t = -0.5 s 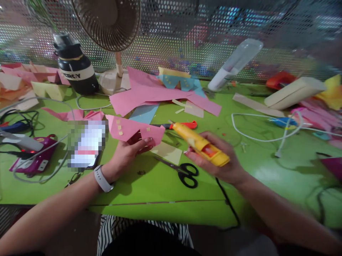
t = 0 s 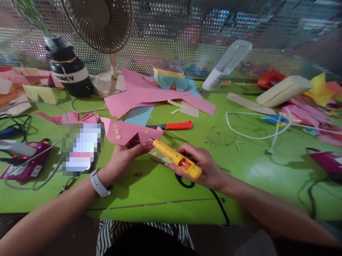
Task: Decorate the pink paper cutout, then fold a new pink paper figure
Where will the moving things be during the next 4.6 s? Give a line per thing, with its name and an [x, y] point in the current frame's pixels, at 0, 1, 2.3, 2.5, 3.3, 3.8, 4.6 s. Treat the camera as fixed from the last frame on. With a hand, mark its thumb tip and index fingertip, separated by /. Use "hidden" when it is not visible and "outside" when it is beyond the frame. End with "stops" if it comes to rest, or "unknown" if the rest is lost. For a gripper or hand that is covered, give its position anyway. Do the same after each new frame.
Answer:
pink paper glasses cutout: [133, 131] [134, 131] [134, 131] [134, 131] [123, 123] [122, 124] [121, 127]
yellow hot glue gun: [176, 159] [177, 158] [175, 160] [176, 159] [209, 135] [207, 139] [207, 139]
metal tweezers: [174, 137] [174, 137] [174, 137] [174, 137] [174, 137] [174, 137] [164, 143]
left hand: [150, 144]/[146, 139] [151, 145]/[147, 139] [151, 145]/[148, 139] [151, 145]/[147, 139] [138, 133]/[132, 128] stops
right hand: [169, 167]/[178, 162] [171, 168]/[178, 162] [172, 168]/[179, 163] [172, 168]/[179, 162] [213, 143]/[215, 134] [173, 137]/[174, 137] [168, 144]/[172, 149]

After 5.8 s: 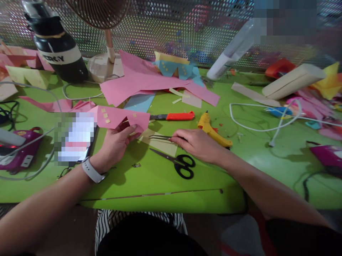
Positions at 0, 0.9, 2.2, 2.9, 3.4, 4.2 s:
pink paper glasses cutout: [122, 117] [123, 116] [123, 116] [123, 116] [123, 117] [134, 122]
metal tweezers: [166, 138] [163, 138] [163, 138] [161, 137] [161, 138] [174, 138]
left hand: [138, 126]/[133, 119] [138, 125]/[133, 120] [137, 126]/[132, 120] [139, 125]/[133, 120] [139, 126]/[133, 120] [150, 136]/[149, 131]
right hand: [169, 137]/[172, 143] [167, 140]/[169, 143] [168, 140]/[171, 144] [164, 141]/[167, 144] [164, 138]/[168, 144] [176, 137]/[181, 145]

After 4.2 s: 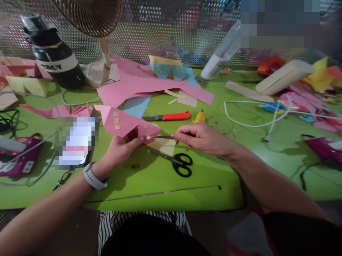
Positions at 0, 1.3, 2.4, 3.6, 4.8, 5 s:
pink paper glasses cutout: [131, 124] [136, 127] [132, 122] [129, 132] [128, 124] [122, 117]
metal tweezers: [167, 137] [169, 136] [175, 115] [163, 123] [167, 109] [175, 119]
tiny yellow paper square: [149, 137] [151, 138] [145, 131] [144, 139] [144, 128] [136, 118]
left hand: [146, 137]/[146, 132] [150, 144]/[150, 139] [144, 134]/[142, 130] [148, 137]/[146, 135] [144, 132]/[139, 125] [136, 124]/[129, 121]
right hand: [171, 137]/[178, 144] [175, 137]/[181, 144] [172, 128]/[173, 131] [156, 139]/[161, 133] [160, 121]/[162, 122] [170, 125]/[169, 124]

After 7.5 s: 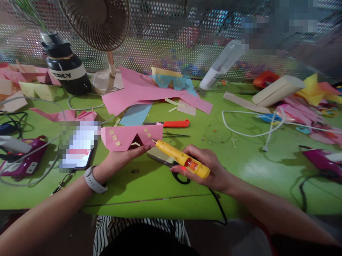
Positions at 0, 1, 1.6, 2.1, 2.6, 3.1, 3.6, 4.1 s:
pink paper glasses cutout: [133, 134] [125, 126] [120, 122] [122, 125] stops
yellow hot glue gun: [183, 159] [194, 140] [201, 126] stops
metal tweezers: [175, 136] [175, 136] [175, 136] [173, 133] [164, 144] [156, 145] [153, 145] [153, 144]
tiny yellow paper square: [149, 134] [138, 125] [133, 121] [134, 123] stops
left hand: [153, 146]/[150, 142] [141, 136]/[137, 132] [138, 131]/[134, 128] [139, 132]/[134, 131] stops
right hand: [172, 169]/[184, 164] [184, 151]/[192, 142] [181, 139]/[181, 128] [178, 133]/[179, 130] [172, 145]/[173, 150] [165, 145]/[161, 144] [161, 148]/[159, 147] [162, 146]/[159, 145]

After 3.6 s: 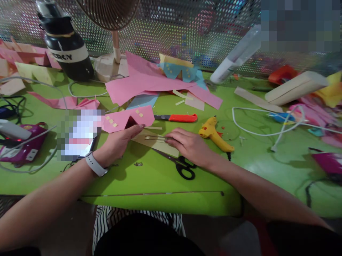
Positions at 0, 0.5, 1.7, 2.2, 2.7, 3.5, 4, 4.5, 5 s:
pink paper glasses cutout: [128, 116] [128, 116] [133, 119] [138, 121] [138, 121] [136, 120] [144, 131] [146, 132] [152, 126]
metal tweezers: [160, 138] [159, 137] [180, 129] [193, 124] [191, 124] [191, 125] [197, 119] [199, 118] [218, 104]
tiny yellow paper square: [141, 114] [141, 114] [147, 119] [153, 123] [153, 123] [152, 122] [163, 133] [165, 135] [173, 130]
tiny yellow paper square: hidden hidden [157, 128] [157, 128] [157, 127] [155, 127] [166, 137] [167, 140] hidden
left hand: [144, 126]/[141, 124] [145, 126]/[141, 123] [150, 130]/[150, 130] [156, 135]/[153, 133] [155, 135]/[153, 131] [154, 134]/[152, 130] [163, 146]/[162, 142] [162, 150]/[161, 139] [161, 157]/[161, 134]
right hand: [167, 141]/[163, 140] [167, 139]/[164, 139] [189, 136]/[180, 131] [191, 133]/[184, 134] [189, 134]/[183, 134] [189, 135]/[184, 132] [168, 141]/[173, 131] [166, 143]/[170, 132] [179, 127]/[181, 125]

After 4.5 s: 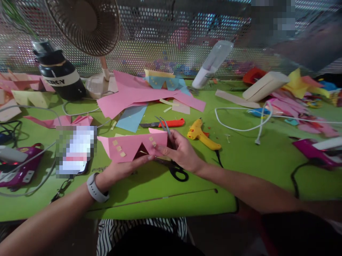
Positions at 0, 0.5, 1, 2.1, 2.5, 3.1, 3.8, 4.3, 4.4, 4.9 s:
pink paper glasses cutout: [137, 142] [142, 136] [145, 130] [142, 132] [142, 125] [172, 92] [182, 71] [180, 70] [180, 70] [174, 90]
metal tweezers: [167, 129] [173, 118] [175, 122] [174, 122] [177, 118] [209, 88] [218, 71] [209, 68] [209, 69] [196, 86]
tiny yellow paper square: [154, 143] [161, 138] hidden hidden hidden hidden hidden hidden hidden hidden
left hand: [152, 157]/[151, 147] [153, 164]/[151, 142] [139, 135]/[135, 135] [128, 129]/[130, 131] [135, 134]/[134, 134] [133, 132]/[133, 126] [132, 133]/[132, 128] stops
right hand: [155, 150]/[160, 140] [166, 134]/[168, 132] [167, 132]/[169, 128] [162, 134]/[166, 131] [165, 130]/[166, 125] [190, 98]/[194, 98] [198, 75]/[204, 79] [191, 71]/[198, 76] [190, 72]/[196, 77] [186, 91]/[191, 90]

